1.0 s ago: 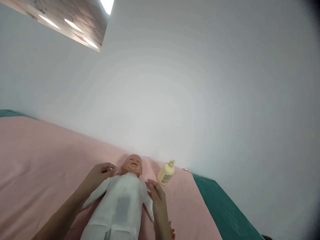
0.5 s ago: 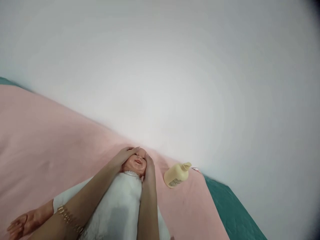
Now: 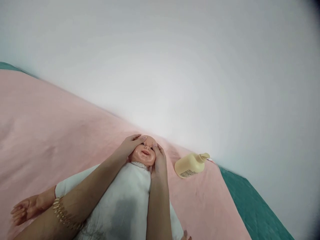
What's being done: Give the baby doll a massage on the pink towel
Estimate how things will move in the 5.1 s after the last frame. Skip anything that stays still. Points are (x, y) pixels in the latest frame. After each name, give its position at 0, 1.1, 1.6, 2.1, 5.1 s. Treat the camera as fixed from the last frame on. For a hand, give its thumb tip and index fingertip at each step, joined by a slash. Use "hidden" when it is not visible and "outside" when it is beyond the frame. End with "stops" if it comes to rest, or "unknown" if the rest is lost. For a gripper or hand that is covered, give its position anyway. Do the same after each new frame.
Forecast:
baby doll in white outfit: (126, 203) hidden (125, 206) (122, 212) (126, 201)

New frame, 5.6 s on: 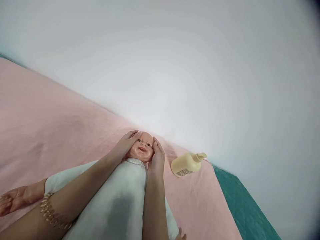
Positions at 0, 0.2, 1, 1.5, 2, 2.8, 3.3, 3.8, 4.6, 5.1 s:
baby doll in white outfit: (122, 200) (122, 200) (121, 200) (121, 200) (122, 200) (121, 201) (122, 198) (120, 197) (123, 182) (122, 187)
left hand: (144, 132)/(142, 133) (145, 135)/(140, 133) (142, 131)/(141, 134) (143, 137)/(139, 133) (142, 134)/(140, 132) (144, 136)/(139, 133) (142, 134)/(142, 138) (141, 157)/(132, 135) unknown
right hand: (154, 140)/(153, 137) (150, 138)/(152, 138) (152, 142)/(153, 138) (150, 139)/(153, 138) (152, 143)/(154, 138) (151, 140)/(153, 138) (154, 142)/(152, 139) (139, 161)/(154, 148) (147, 157)/(155, 148) (144, 157)/(155, 147)

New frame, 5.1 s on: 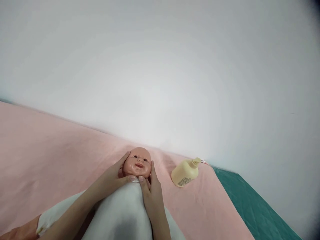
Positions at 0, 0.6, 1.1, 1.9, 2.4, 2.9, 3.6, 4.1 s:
right hand: (141, 174)/(152, 161) (143, 174)/(151, 161) (150, 171)/(152, 161) (142, 174)/(151, 161) (147, 171)/(150, 161) (140, 175)/(150, 161) (147, 171)/(150, 161) (139, 175)/(150, 162)

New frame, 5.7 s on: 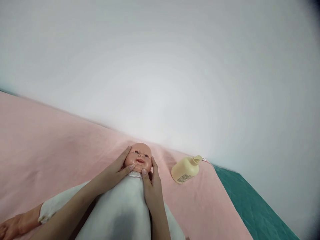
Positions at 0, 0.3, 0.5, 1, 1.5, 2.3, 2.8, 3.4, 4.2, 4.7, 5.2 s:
baby doll in white outfit: (125, 207) (125, 206) (125, 206) (125, 206) (124, 210) (120, 214) stops
left hand: (134, 161)/(129, 146) (132, 157)/(129, 146) (134, 160)/(128, 146) (136, 165)/(129, 147) (132, 159)/(127, 146) (149, 178)/(148, 156) (191, 158)/(189, 166) (200, 157)/(193, 159) (175, 167)/(172, 176) outside/(162, 185) outside/(160, 195)
right hand: (145, 166)/(152, 157) (150, 165)/(152, 157) (143, 167)/(151, 157) (143, 168)/(151, 157) (149, 166)/(153, 156) (206, 174)/(205, 163) (197, 171)/(203, 158) (200, 173)/(202, 158) (199, 178)/(186, 158) unknown

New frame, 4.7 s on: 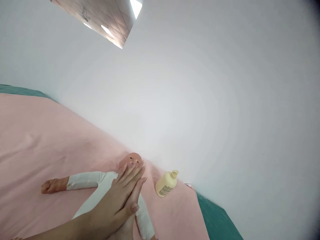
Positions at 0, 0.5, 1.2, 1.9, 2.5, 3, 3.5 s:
baby doll in white outfit: (110, 193) (110, 193) (110, 193) (107, 210) (105, 208) (105, 209) (109, 204)
left hand: (137, 199)/(144, 169) (128, 221)/(142, 179) (114, 190)/(123, 195) (102, 230)/(127, 205) (100, 195)/(111, 174) (98, 191)/(110, 176) outside/(122, 225)

